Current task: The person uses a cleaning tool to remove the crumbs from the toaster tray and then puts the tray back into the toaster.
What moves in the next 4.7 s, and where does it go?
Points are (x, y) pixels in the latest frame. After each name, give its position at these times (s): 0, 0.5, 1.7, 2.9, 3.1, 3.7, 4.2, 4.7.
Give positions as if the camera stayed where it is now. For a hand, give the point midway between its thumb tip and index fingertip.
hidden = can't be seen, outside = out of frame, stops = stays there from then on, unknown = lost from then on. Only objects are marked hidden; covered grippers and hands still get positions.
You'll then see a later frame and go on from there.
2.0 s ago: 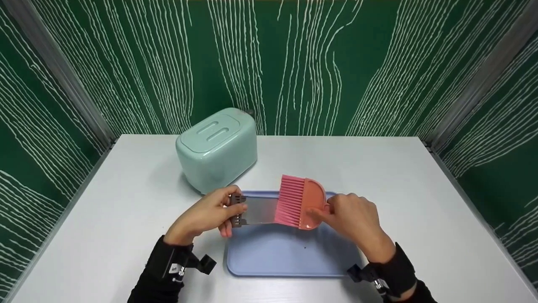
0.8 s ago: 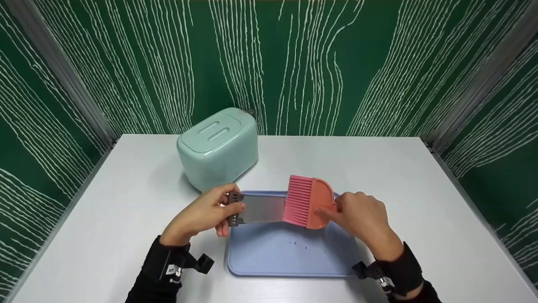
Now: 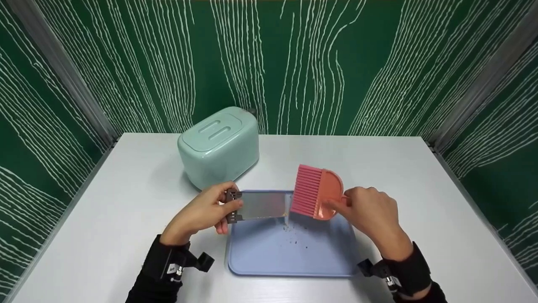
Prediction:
pink and orange hand brush: (319, 194) (316, 181) (311, 196) (311, 200) (311, 200) (310, 200) (310, 191) (294, 191)
left hand: (253, 203) (258, 203) (259, 203) (260, 204) (260, 204) (262, 204) stops
right hand: (349, 206) (347, 198) (344, 209) (345, 212) (344, 212) (344, 212) (345, 206) (328, 204)

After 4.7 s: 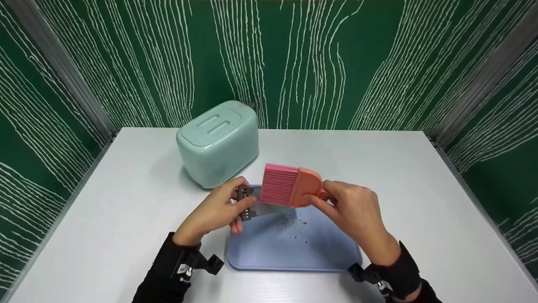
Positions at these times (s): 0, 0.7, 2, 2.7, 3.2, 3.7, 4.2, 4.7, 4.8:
metal toaster crumb tray: (261, 205) (259, 199) (262, 196) stops
pink and orange hand brush: (293, 186) (298, 189) (302, 195) (311, 189) (315, 173) (312, 178) (310, 183) (309, 188) (309, 188)
right hand: (328, 199) (334, 201) (338, 201) (348, 196) (351, 187) (348, 193) (347, 198) stops

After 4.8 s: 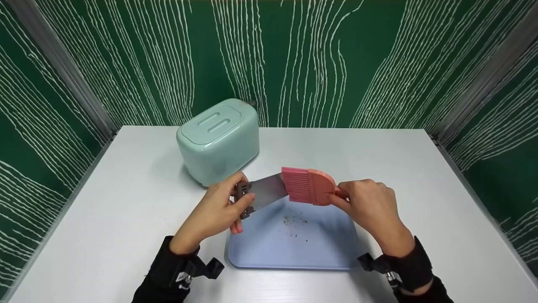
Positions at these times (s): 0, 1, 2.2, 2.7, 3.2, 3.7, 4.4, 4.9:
metal toaster crumb tray: (265, 192) (266, 184) (275, 185) (272, 188) stops
pink and orange hand brush: (310, 186) (316, 205) (291, 222) (298, 217) (302, 214) (304, 216) (308, 203) (308, 205)
right hand: (347, 200) (352, 216) (330, 230) (337, 224) (340, 222) (342, 222) (346, 215) (346, 217)

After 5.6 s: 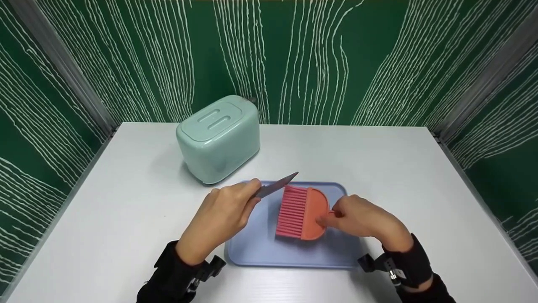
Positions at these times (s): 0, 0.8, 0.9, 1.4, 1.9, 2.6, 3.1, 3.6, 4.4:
pink and orange hand brush: (304, 213) (303, 212) (304, 211) (307, 207) (312, 200) (307, 209) (305, 214) (313, 200) (306, 211)
right hand: (342, 222) (340, 221) (341, 221) (344, 218) (349, 214) (342, 221) (343, 223) (351, 213) (339, 224)

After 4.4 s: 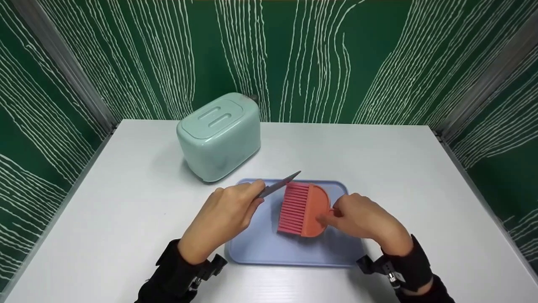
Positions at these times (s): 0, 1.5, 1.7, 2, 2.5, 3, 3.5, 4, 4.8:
pink and orange hand brush: (306, 210) (298, 213) (302, 210) (311, 201) (316, 196) (313, 200) (307, 208) (314, 197) (304, 220)
right hand: (340, 223) (337, 223) (340, 220) (348, 215) (355, 209) (350, 213) (344, 219) (352, 210) (342, 227)

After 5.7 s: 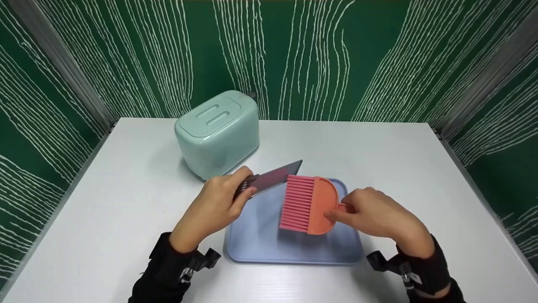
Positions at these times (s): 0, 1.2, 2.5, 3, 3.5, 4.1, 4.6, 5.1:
metal toaster crumb tray: (271, 178) (268, 174) (266, 168) (265, 165) (265, 165) (265, 164) stops
pink and orange hand brush: (311, 205) (333, 178) (365, 163) (375, 168) (379, 175) (379, 180) stops
left hand: (265, 185) (260, 181) (256, 174) (254, 171) (253, 171) (252, 170) stops
right hand: (352, 216) (372, 193) (390, 179) (400, 182) (407, 184) (405, 191) (402, 195) (403, 189)

